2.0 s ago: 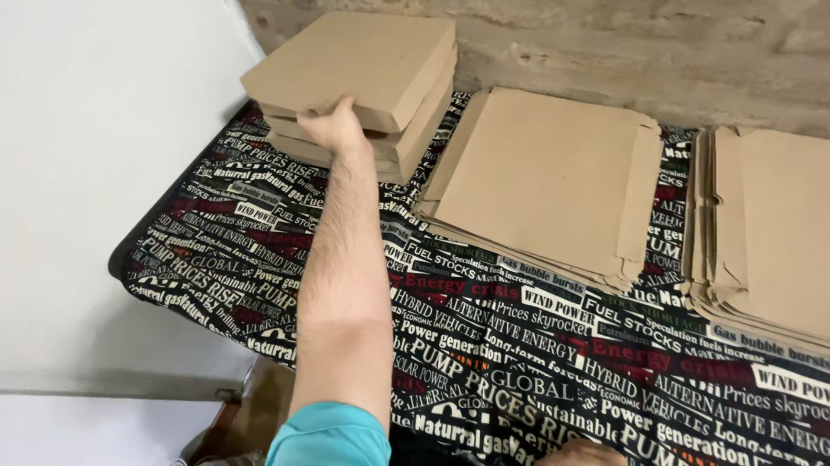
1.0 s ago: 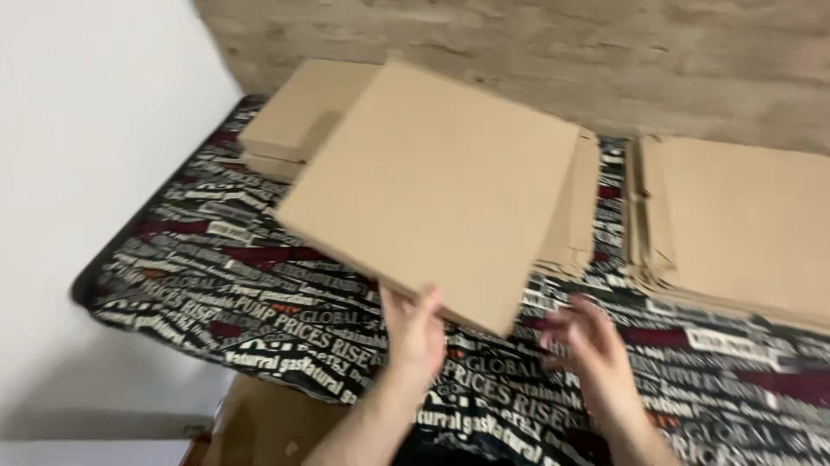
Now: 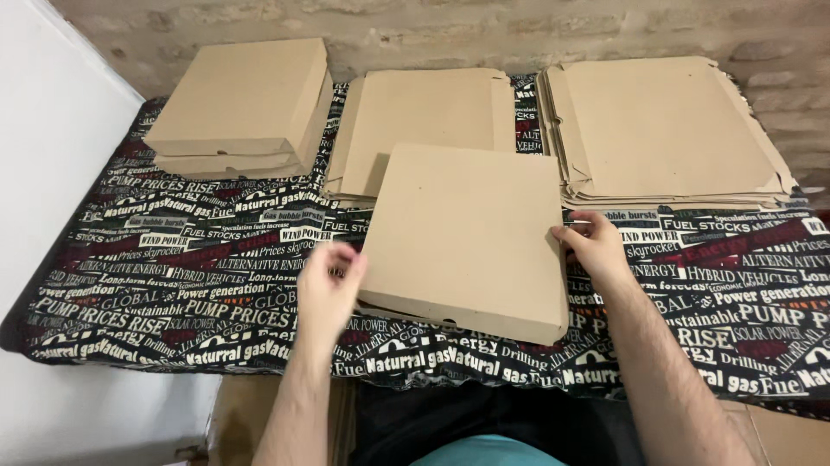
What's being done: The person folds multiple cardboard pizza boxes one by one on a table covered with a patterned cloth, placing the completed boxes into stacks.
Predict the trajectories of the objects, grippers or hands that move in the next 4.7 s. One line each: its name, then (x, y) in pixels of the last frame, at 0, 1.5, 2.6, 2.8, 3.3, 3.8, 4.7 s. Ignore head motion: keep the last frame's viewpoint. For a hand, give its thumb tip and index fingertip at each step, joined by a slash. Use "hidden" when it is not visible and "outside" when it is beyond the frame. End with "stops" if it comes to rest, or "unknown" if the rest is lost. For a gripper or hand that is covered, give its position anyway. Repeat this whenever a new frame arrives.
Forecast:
cardboard pizza box lid: (467, 237) (723, 195) stops
cardboard pizza box base: (454, 324) (458, 244) (471, 208) (470, 206) (464, 203) (418, 228) (478, 208)
left hand: (366, 258)/(355, 257) (468, 331)/(478, 340) (434, 308)/(434, 305) (435, 309)/(437, 304) (386, 297)/(390, 296) (256, 288)/(257, 276) (432, 306)/(429, 304)
right hand: (552, 228)/(571, 217) (589, 250)/(582, 208) (472, 271)/(449, 270) (460, 288)/(439, 288) (494, 244)/(490, 247) (502, 261)/(492, 257) (462, 278)/(452, 271)

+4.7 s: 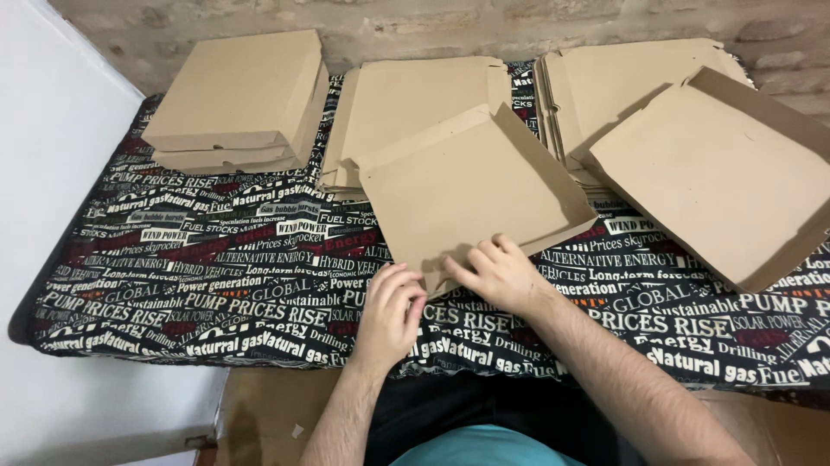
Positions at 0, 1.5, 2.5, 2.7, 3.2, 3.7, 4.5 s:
cardboard pizza box base: (472, 197) (459, 198) (436, 204) (434, 218) (373, 230) (488, 49) (408, 126)
left hand: (426, 296)/(424, 294) (420, 294)/(418, 292) (351, 290)/(347, 294) (372, 291)/(376, 302) (382, 308)/(347, 335) (371, 285)/(366, 285) (378, 288)/(376, 289)
right hand: (457, 268)/(447, 260) (460, 268)/(436, 275) (557, 213)/(568, 192) (497, 242)/(499, 232) (506, 208)/(500, 214) (541, 88)/(574, 91) (436, 176)/(430, 187)

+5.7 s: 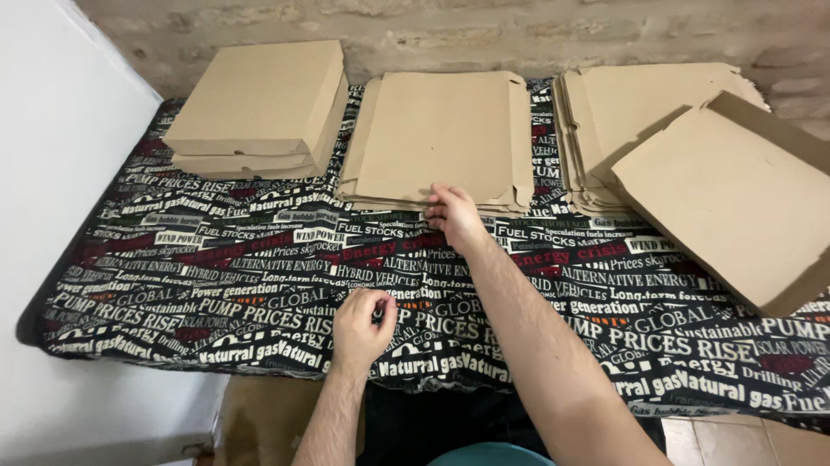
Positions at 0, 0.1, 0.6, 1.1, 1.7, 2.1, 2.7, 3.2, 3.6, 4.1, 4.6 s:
cardboard pizza box lid: (739, 202) (739, 202) (756, 197) (599, 172) (532, 213) (533, 212) (515, 218) (506, 212) (516, 201) (498, 211) (521, 212)
cardboard pizza box base: (438, 136) (473, 118) stops
left hand: (391, 298)/(390, 302) (391, 296)/(390, 301) (393, 294)/(393, 297) (398, 295)/(397, 297) (443, 292)/(440, 285) (436, 294)/(435, 284) (402, 290)/(398, 287) (361, 245)/(360, 240) (495, 317)/(485, 272) (427, 301)/(434, 303) (380, 286)/(323, 247)
right hand: (431, 184)/(432, 188) (430, 189)/(433, 188) (661, 221)/(662, 212) (565, 239)/(559, 237) (495, 291)/(501, 285) (452, 286)/(458, 286) (553, 247)/(555, 247) (578, 260)/(578, 258) (519, 279)/(520, 274) (534, 278)/(549, 257) (597, 240)/(604, 240)

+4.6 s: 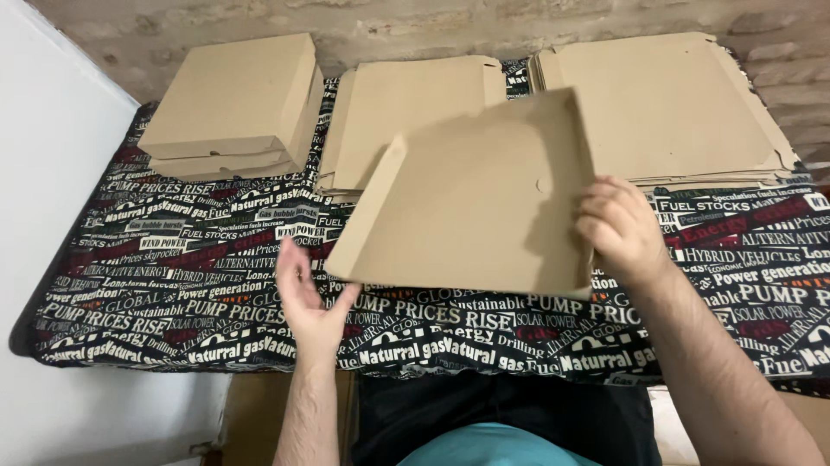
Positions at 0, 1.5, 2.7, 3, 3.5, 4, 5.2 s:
cardboard pizza box lid: (473, 201) (495, 202) (532, 204) (530, 206) (539, 234) (706, 66) (656, 101)
left hand: (358, 282)/(297, 246) (374, 271)/(370, 270) (496, 309)/(487, 294) (490, 313)/(479, 312) (470, 327)/(477, 336) (462, 320)/(452, 315) (451, 314)/(448, 311)
right hand: (569, 224)/(576, 224) (557, 249)/(616, 237) (493, 284)/(494, 279) (497, 284)/(496, 279) (600, 262)/(578, 237) (803, 103)/outside (672, 159)/(664, 164)

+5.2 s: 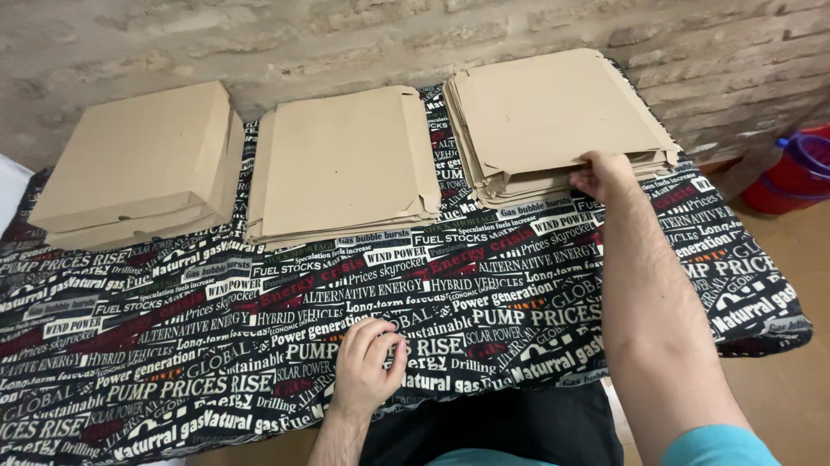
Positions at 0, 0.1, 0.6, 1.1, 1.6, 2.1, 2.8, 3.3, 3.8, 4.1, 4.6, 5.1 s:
cardboard pizza box lid: (555, 110) (555, 109) (561, 123) (560, 121) (536, 127) stops
cardboard pizza box lid: (132, 155) (132, 155) (132, 155) (132, 155) (132, 155) (122, 150) (118, 127) (333, 188) (364, 253) (362, 245) (350, 228) (363, 190)
left hand: (402, 341)/(399, 338) (403, 339)/(400, 337) (402, 340)/(399, 339) (401, 340)/(398, 339) (300, 258)/(294, 260) (169, 189)/(155, 207) (170, 184)/(153, 187) (273, 296)/(261, 260) (292, 339)/(277, 305) (289, 324)/(256, 295) (273, 307)/(233, 281) (277, 313)/(235, 281)
right hand: (582, 159)/(577, 163) (583, 152)/(581, 157) (576, 162)/(608, 194) (533, 174)/(560, 151) (458, 306)/(451, 284) (456, 329)/(458, 320) (458, 327)/(462, 320) (501, 235)/(492, 223) (455, 272)/(458, 262) (451, 256)/(457, 251) (451, 243)/(459, 236) (484, 241)/(494, 216)

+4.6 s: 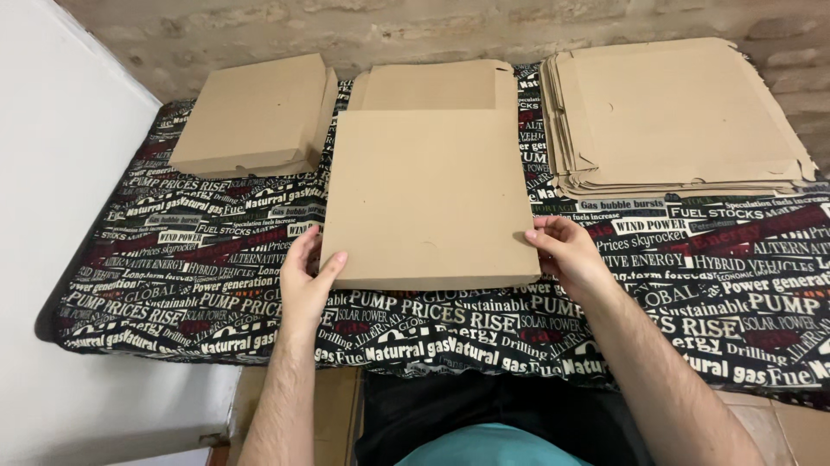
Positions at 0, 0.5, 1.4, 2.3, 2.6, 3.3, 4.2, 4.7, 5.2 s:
cardboard pizza box lid: (428, 197) (448, 161) (702, 196) stops
cardboard pizza box base: hidden (441, 296) (431, 225) (443, 203) (438, 207) (390, 263) (483, 198) (487, 199) (415, 208)
left hand: (346, 257)/(316, 227) (350, 262)/(320, 226) (481, 309)/(489, 305) (432, 313)/(426, 309) (379, 308)/(381, 310) (232, 306)/(229, 290) (419, 290)/(416, 271) (418, 284)/(415, 281) (261, 270)/(268, 262)
right hand: (523, 229)/(530, 224) (558, 232)/(573, 209) (598, 238)/(584, 210) (439, 298)/(440, 292) (476, 252)/(462, 256) (479, 284)/(466, 298) (465, 255)/(435, 267) (462, 260)/(441, 263) (501, 255)/(550, 219)

